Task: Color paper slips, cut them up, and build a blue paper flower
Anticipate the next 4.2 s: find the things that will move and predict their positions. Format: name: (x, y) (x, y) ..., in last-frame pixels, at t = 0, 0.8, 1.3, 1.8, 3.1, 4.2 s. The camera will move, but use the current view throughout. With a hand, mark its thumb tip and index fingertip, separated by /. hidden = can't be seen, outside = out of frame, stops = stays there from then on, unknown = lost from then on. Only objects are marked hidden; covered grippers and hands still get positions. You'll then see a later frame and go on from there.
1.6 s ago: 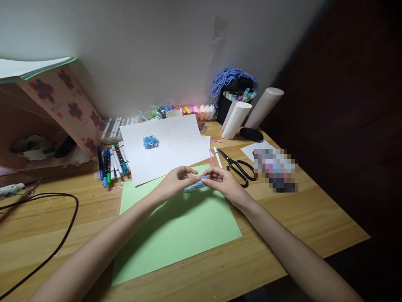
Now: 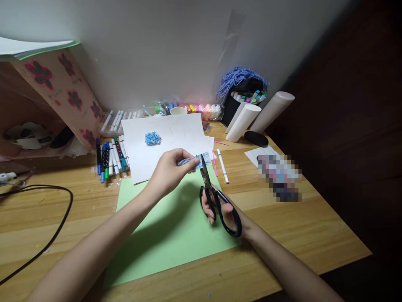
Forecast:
black-handled scissors: (210, 190) (207, 189) (208, 190) (208, 191) (222, 177) (209, 190)
blue-colored paper slips: (197, 162) (197, 161) (196, 164) (197, 171) (192, 172) (189, 150)
left hand: (206, 159)/(194, 164) (203, 159)/(194, 165) (202, 163)/(195, 169) (204, 169)/(195, 175) (202, 171)/(195, 173) (191, 148)/(183, 153)
right hand: (232, 209)/(205, 202) (220, 211)/(203, 203) (226, 208)/(202, 203) (226, 207)/(201, 204) (215, 175)/(211, 181) (230, 186)/(199, 203)

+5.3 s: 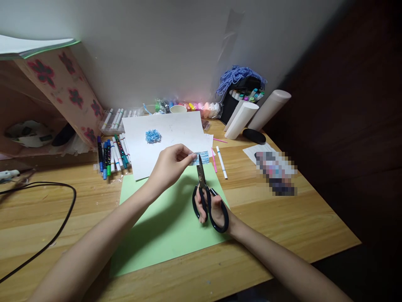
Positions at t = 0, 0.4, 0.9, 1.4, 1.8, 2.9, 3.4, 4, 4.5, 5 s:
black-handled scissors: (204, 189) (204, 189) (205, 185) (207, 185) (208, 185) (214, 184) (228, 175) (236, 174) (207, 184) (217, 175)
blue-colored paper slips: (200, 159) (199, 158) (196, 160) (198, 164) (199, 166) (200, 165) (201, 176) (205, 179) (194, 153) (199, 155)
left hand: (200, 155)/(194, 159) (201, 155)/(194, 159) (200, 155)/(194, 160) (199, 159)/(197, 163) (201, 160)/(199, 164) (204, 166)/(205, 170) (200, 181)/(197, 183) (204, 176)/(202, 179) (197, 152)/(192, 155) (201, 154)/(198, 156)
right hand: (218, 198)/(196, 202) (208, 199)/(198, 202) (221, 195)/(197, 199) (223, 193)/(198, 198) (220, 196)/(199, 199) (238, 187)/(209, 198) (205, 180)/(213, 179) (210, 174)/(219, 174) (220, 183)/(196, 195) (221, 171)/(205, 185)

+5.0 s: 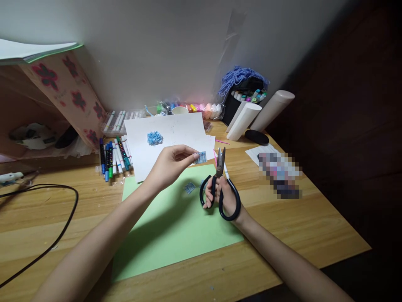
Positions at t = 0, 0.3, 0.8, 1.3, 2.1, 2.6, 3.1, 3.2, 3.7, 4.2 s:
black-handled scissors: (219, 178) (209, 188) (209, 189) (209, 189) (209, 190) (210, 190) (211, 190) (211, 191) (223, 176) (231, 172)
blue-colored paper slips: (201, 157) (201, 157) (202, 162) (202, 163) (200, 164) (200, 163) (200, 165) (200, 165) (199, 160) (211, 188)
left hand: (203, 156)/(200, 158) (203, 156)/(200, 156) (204, 159)/(200, 160) (204, 161)/(200, 162) (204, 160)/(200, 161) (206, 161)/(200, 162) (208, 166)/(201, 166) (207, 165)/(200, 164) (204, 160)/(200, 159) (215, 185)/(213, 189)
right hand: (223, 174)/(207, 188) (221, 191)/(200, 200) (221, 198)/(202, 204) (226, 199)/(202, 203) (215, 205)/(205, 204) (213, 204)/(206, 203) (227, 201)/(203, 204) (229, 200)/(203, 204) (223, 177)/(213, 186) (218, 181)/(220, 177)

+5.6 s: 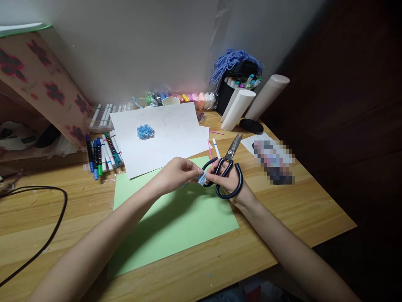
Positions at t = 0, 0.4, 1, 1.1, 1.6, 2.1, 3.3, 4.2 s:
black-handled scissors: (227, 162) (227, 162) (228, 162) (222, 163) (204, 181) (205, 182) (211, 176) (215, 171)
blue-colored paper slips: (202, 178) (185, 179) (202, 165) (196, 155) (193, 158) (193, 159) (192, 164) (180, 172)
left hand: (205, 173)/(203, 180) (187, 177)/(185, 175) (201, 165)/(198, 169) (194, 158)/(193, 162) (192, 160)/(191, 165) (193, 161)/(191, 166) (193, 163)/(194, 167) (182, 177)/(178, 175)
right hand: (205, 175)/(213, 170) (206, 173)/(214, 168) (211, 164)/(215, 167) (215, 164)/(211, 172) (220, 189)/(201, 195) (218, 192)/(204, 196) (237, 162)/(216, 194) (237, 161)/(214, 187)

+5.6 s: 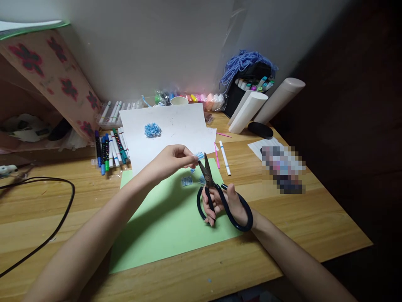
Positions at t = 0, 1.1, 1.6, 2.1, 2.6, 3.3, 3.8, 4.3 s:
black-handled scissors: (212, 185) (210, 187) (215, 182) (219, 179) (234, 168) (252, 165) (243, 166) (206, 183)
blue-colored paper slips: (199, 157) (196, 165) (189, 160) (193, 162) (204, 179) (215, 166) (216, 172) (201, 153)
left hand: (200, 158)/(194, 163) (198, 165)/(195, 169) (189, 161)/(191, 161) (197, 165)/(195, 166) (203, 178)/(203, 173) (211, 164)/(211, 165) (217, 166)/(212, 169) (198, 150)/(197, 151)
right hand: (231, 179)/(206, 202) (217, 199)/(208, 203) (239, 169)/(220, 202) (246, 167)/(223, 199) (262, 158)/(239, 187) (224, 168)/(234, 169) (216, 172)/(226, 172) (218, 180)/(196, 198)

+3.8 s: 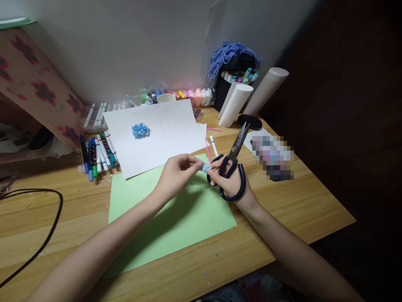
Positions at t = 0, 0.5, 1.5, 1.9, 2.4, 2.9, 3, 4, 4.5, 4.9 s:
black-handled scissors: (231, 159) (196, 180) (196, 183) (196, 185) (205, 174) (207, 173) (208, 171) (226, 162) (227, 159) (229, 159)
blue-colored paper slips: (205, 168) (189, 150) (190, 155) (191, 156) (194, 171) (191, 157) (190, 157) (196, 178) (198, 170) (200, 168)
left hand: (205, 162)/(202, 165) (186, 147)/(185, 149) (189, 153)/(190, 157) (189, 154)/(190, 157) (193, 164)/(195, 165) (194, 153)/(196, 160) (192, 157)/(193, 165) (193, 184)/(192, 186) (203, 172)/(199, 168) (206, 167)/(199, 171)
right hand: (205, 168)/(216, 167) (206, 175)/(188, 195) (207, 189)/(190, 197) (197, 190)/(190, 197) (224, 166)/(201, 188) (232, 162)/(209, 190) (235, 159)/(207, 188) (197, 176)/(211, 170) (199, 170)/(209, 168) (202, 166)/(211, 165)

